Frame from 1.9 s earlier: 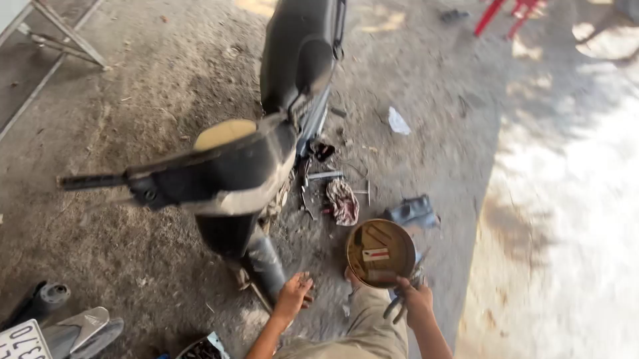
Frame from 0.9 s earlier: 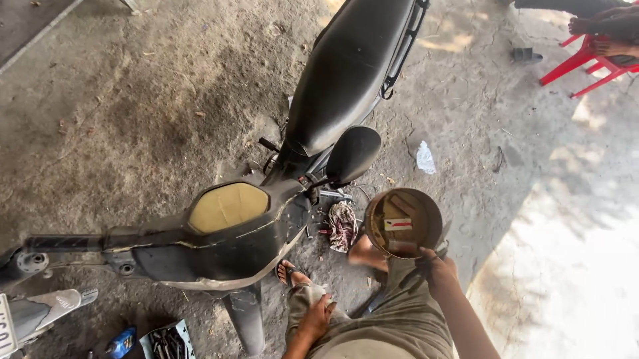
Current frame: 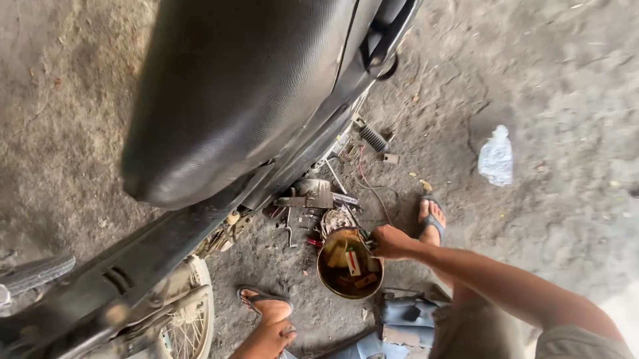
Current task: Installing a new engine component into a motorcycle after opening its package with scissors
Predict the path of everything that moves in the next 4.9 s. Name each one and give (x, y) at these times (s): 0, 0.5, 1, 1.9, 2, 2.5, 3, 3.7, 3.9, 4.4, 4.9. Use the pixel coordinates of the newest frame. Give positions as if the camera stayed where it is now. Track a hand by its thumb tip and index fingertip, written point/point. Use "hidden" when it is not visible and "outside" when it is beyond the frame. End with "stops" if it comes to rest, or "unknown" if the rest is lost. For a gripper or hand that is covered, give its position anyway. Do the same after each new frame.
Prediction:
round yellow metal tin: (350, 263) (318, 274) (283, 264) stops
green-handled pliers: (367, 239) (318, 234) (331, 239) (333, 235) (330, 232) (352, 255) stops
stained red and white rag: (337, 220) (337, 220) (337, 220) (337, 220) (337, 220) (312, 307) (316, 347) (298, 333) (306, 338) outside outside
left hand: (292, 334)/(288, 341) (275, 301)/(267, 300) (290, 344)/(284, 322) (279, 334)/(273, 316) (280, 333)/(276, 315) (281, 332)/(274, 313) (287, 348)/(278, 318) (303, 316)/(303, 316) (309, 306)/(307, 310) (274, 313)/(291, 304) (165, 295)/(187, 291)
right hand: (375, 251)/(379, 247) (329, 250)/(334, 253) (317, 246)/(333, 246) (331, 219)/(333, 215) (329, 224)/(328, 217) (335, 265)/(327, 264) (320, 309)/(326, 298) (286, 303)/(286, 297) (289, 296)/(288, 293) (295, 340)/(251, 331) (267, 320)/(253, 264)

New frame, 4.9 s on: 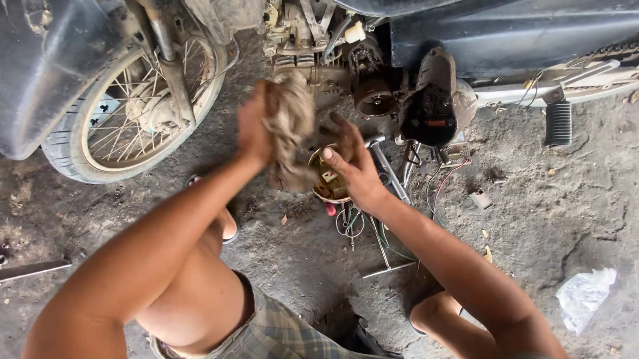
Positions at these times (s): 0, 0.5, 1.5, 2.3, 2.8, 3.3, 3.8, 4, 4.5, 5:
stained red and white rag: (290, 130) (371, 163) (328, 283) stops
left hand: (267, 86)/(283, 93) (343, 202)/(356, 181) (334, 213)/(341, 210) (290, 203)/(298, 189) (297, 202)/(304, 193) (304, 202)/(311, 193) (305, 207)/(310, 199) stops
right hand: (321, 152)/(335, 115) (376, 127)/(375, 132) (309, 216)/(316, 217) (364, 206)/(373, 201) (379, 202)/(380, 206) (373, 217)/(383, 211) (373, 199)/(379, 198) (355, 190)/(359, 189) (345, 201)/(347, 198) (342, 207)/(346, 201)

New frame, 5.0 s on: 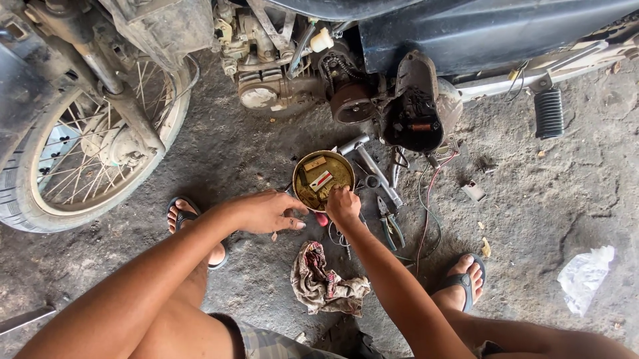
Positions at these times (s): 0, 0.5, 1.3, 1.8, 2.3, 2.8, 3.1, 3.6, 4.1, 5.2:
small green, white and red box: (321, 181) (321, 181) (322, 181) (349, 175) (369, 201) (372, 210) (359, 210) (372, 243) (346, 229) (388, 215)
left hand: (303, 226)/(305, 213) (303, 228)/(305, 214) (295, 220)/(298, 213) (318, 169)/(312, 151) (323, 176)/(321, 151) (327, 177)/(321, 155) (298, 175)/(313, 160) (311, 165)/(337, 164) (312, 144)/(329, 143) (336, 175)/(335, 168)
right hand: (335, 208)/(339, 202) (331, 210)/(338, 203) (332, 183)/(327, 178) (331, 165)/(344, 146) (346, 177)/(349, 155) (345, 184)/(348, 159) (335, 187)/(341, 165) (335, 187)/(353, 157) (340, 201)/(345, 183) (397, 156)/(395, 145)

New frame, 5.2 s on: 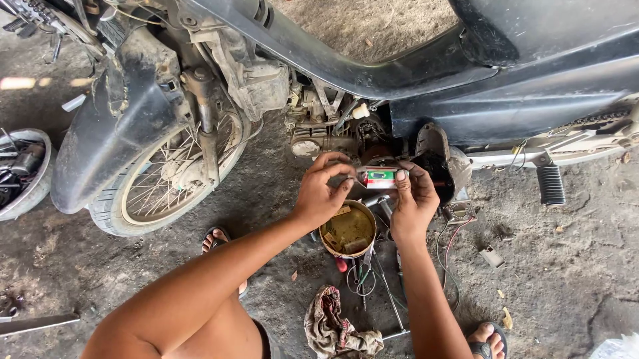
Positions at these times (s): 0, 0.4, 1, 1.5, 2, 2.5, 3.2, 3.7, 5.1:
small green, white and red box: (379, 178) (368, 171) (333, 179) (322, 175) (320, 185) (321, 187) (321, 188) (323, 187) (331, 190)
dark cylindrical metal part: (356, 244) (356, 244) (351, 218) (346, 194) outside outside outside outside (348, 226)
red and black plastic parts packet: hidden hidden (330, 168) (318, 161) (317, 170) (318, 172) (318, 174) (320, 173) (331, 179)
left hand: (354, 180)/(354, 176) (360, 175)/(354, 162) (341, 174)/(334, 160) (324, 169)/(318, 156) (324, 181)/(320, 164) (325, 183)/(322, 167) (328, 185)/(323, 170) (327, 186)/(323, 172) (337, 191)/(329, 174)
right hand: (401, 173)/(401, 167) (379, 174)/(389, 171) (337, 217)/(340, 221) (346, 195)/(347, 196) outside outside outside outside (356, 226)/(354, 226)

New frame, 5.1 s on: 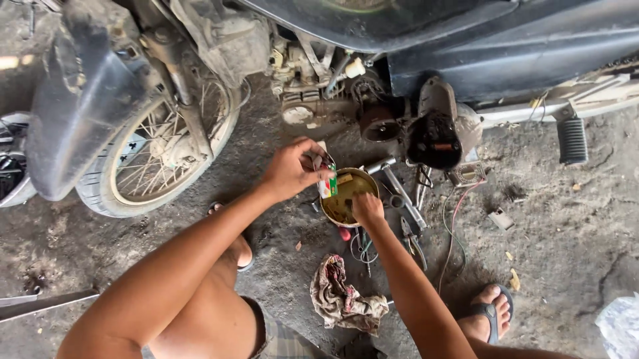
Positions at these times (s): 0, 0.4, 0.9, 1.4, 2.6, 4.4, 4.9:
small green, white and red box: (326, 176) (330, 170) (357, 171) (359, 211) (353, 209) stops
dark cylindrical metal part: (350, 204) (354, 212) (363, 227) stops
red and black plastic parts packet: (326, 163) (329, 163) (330, 156) (331, 148) (351, 152) hidden hidden
left hand: (332, 177)/(323, 157) (341, 177)/(328, 156) (343, 170)/(336, 165) (315, 138)/(311, 138) (353, 172)/(342, 156) unknown
right hand: (359, 204)/(358, 203) (361, 172)/(335, 180) (374, 164)/(367, 159) (353, 192)/(363, 189) (369, 160)/(360, 163) unknown

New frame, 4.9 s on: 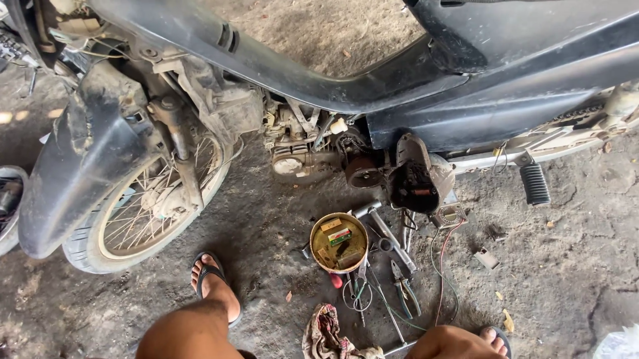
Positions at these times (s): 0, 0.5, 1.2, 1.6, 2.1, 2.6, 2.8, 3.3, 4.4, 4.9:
red and black plastic parts packet: hidden (350, 322) (331, 231) (324, 219) (326, 226) (323, 231) (323, 231) (325, 240) (323, 229) (321, 220)

